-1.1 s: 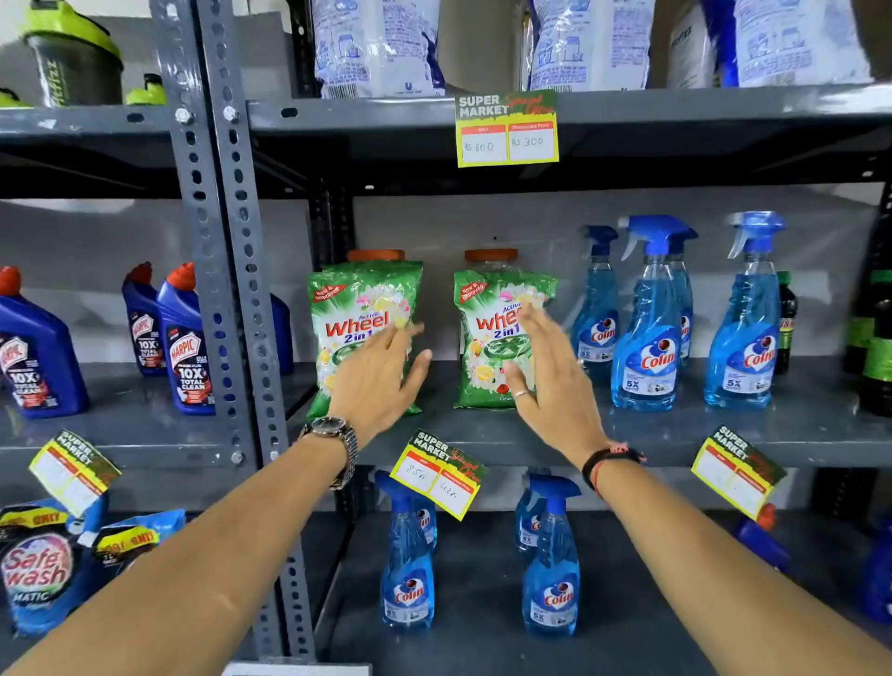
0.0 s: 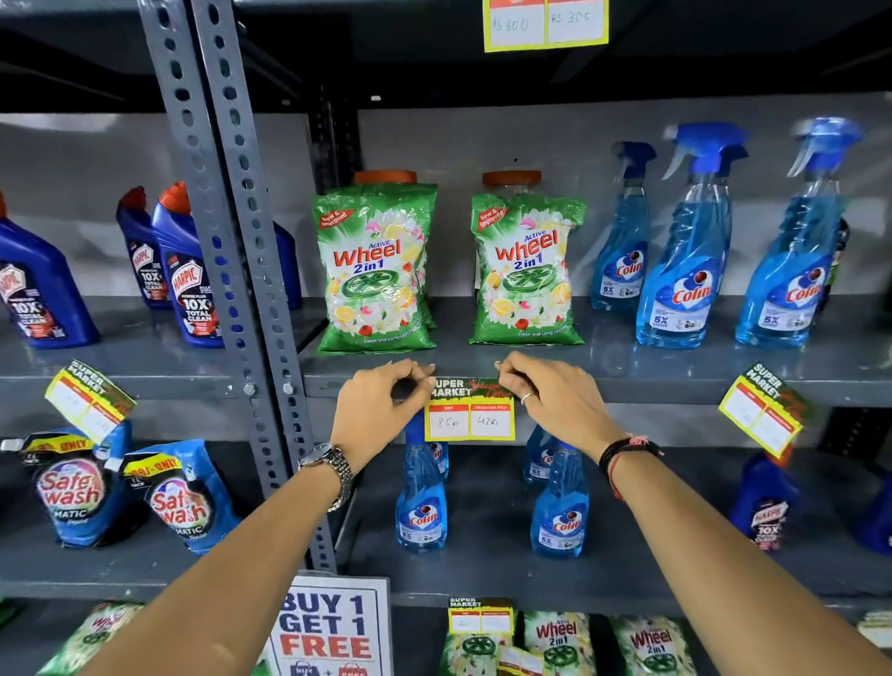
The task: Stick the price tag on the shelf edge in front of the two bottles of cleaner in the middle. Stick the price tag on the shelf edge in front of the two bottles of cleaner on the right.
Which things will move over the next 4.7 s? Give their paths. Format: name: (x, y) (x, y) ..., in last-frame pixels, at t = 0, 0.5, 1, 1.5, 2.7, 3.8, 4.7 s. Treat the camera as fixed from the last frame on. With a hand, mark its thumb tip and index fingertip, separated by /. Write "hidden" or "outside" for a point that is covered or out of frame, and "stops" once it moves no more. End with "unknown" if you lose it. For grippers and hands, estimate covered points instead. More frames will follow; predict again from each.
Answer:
yellow supermarket price tag: (470, 410) (470, 412) (469, 409) (472, 407) (414, 405) stops
yellow supermarket price tag: (764, 408) (764, 408) (764, 408) (764, 408) (773, 415) (799, 419) (806, 413)
left hand: (432, 380)/(422, 389) (433, 389)/(427, 392) (449, 376)/(414, 387) (429, 383)/(408, 394) (777, 368)/(757, 367) (753, 394)/(748, 399) (782, 382)/(744, 382)
right hand: (507, 370)/(507, 380) (503, 380)/(505, 380) (477, 380)/(511, 370) (502, 376)/(506, 364) (810, 425)/(816, 412) (841, 389)/(859, 395) (817, 383)/(858, 374)

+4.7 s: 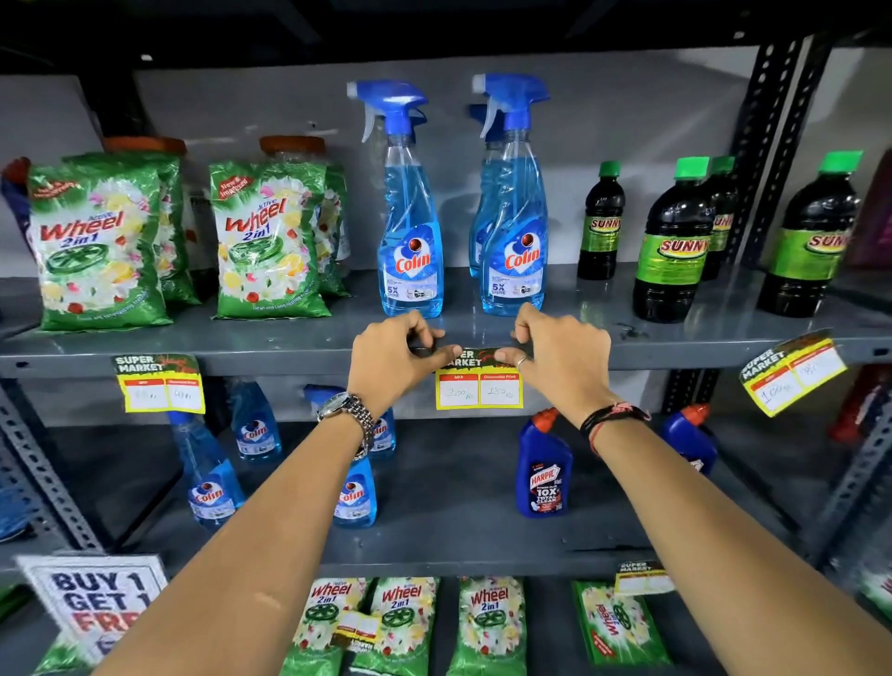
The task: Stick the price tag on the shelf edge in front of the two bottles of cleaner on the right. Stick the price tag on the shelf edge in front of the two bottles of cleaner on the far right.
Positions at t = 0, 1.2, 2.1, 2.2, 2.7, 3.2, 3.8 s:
yellow supermarket price tag: (793, 371) (824, 373) (838, 387) (832, 393) (834, 373) (839, 373) (832, 371)
left hand: (459, 349)/(422, 350) (680, 375)/(664, 370) (751, 360)/(734, 365) (752, 366)/(736, 370) (752, 346)/(744, 351) (771, 345)/(743, 344) (732, 359)/(752, 354)
right hand: (497, 348)/(525, 339) (799, 323)/(798, 322) (817, 356)/(827, 357) (816, 368)/(826, 368) (820, 351)/(831, 352) (792, 343)/(816, 329) (825, 345)/(813, 331)

